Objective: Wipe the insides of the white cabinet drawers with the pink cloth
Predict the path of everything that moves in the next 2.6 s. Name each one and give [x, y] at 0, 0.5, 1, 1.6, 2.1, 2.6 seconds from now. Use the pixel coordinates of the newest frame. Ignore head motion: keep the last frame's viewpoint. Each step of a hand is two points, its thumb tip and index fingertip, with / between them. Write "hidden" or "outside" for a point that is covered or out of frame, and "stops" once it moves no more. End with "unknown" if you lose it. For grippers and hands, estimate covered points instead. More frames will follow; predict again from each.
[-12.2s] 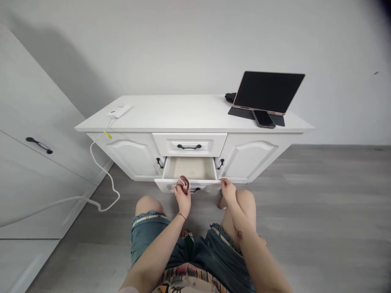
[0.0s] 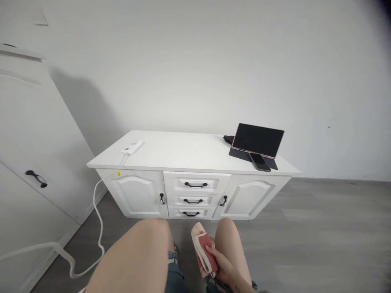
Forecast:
pink cloth: [204, 249] [212, 248] [210, 254] [203, 225] [171, 219] [166, 228]
white drawer with black handle: [196, 183] [196, 183] [196, 182] [199, 195] [198, 197] [200, 202]
right hand: [207, 245]/[201, 244] [216, 244]/[208, 238] [211, 260]/[208, 253] [207, 225]/[202, 217] [201, 215]/[199, 209] [198, 220]/[199, 222]

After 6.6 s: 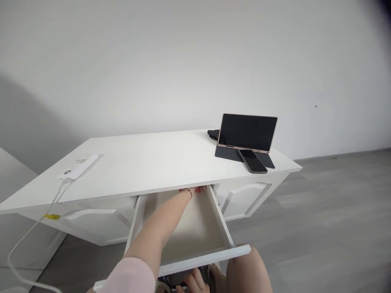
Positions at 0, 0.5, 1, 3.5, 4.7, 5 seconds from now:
pink cloth: hidden hidden [178, 223] [195, 282] [164, 285] [155, 286]
white drawer with black handle: hidden [180, 248] [179, 254] [178, 257] stops

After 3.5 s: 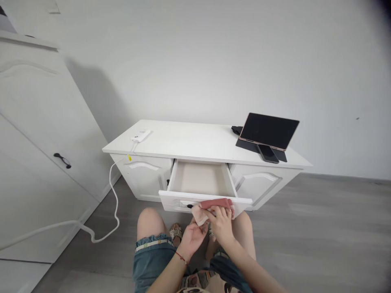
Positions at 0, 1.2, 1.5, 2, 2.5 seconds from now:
pink cloth: [212, 208] [195, 201] [191, 199] [243, 200] hidden
white drawer with black handle: [203, 192] [203, 192] [203, 192] [202, 191] [203, 182]
left hand: [201, 223]/[198, 213] [168, 227]/[167, 224] [190, 219]/[190, 214] [198, 208]/[197, 207] [198, 194]/[197, 195]

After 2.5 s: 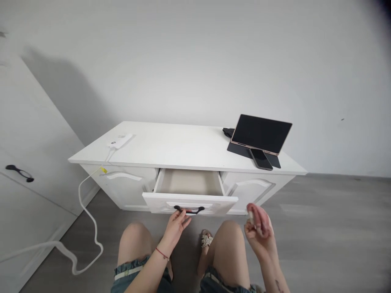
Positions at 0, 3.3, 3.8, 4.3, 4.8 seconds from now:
pink cloth: hidden hidden [207, 223] [212, 231] [232, 246]
white drawer with black handle: [190, 196] [190, 180] stops
left hand: [185, 211]/[184, 211] [181, 226]/[186, 223] [179, 225]/[185, 222] [181, 225]/[186, 222] [181, 217]/[181, 213]

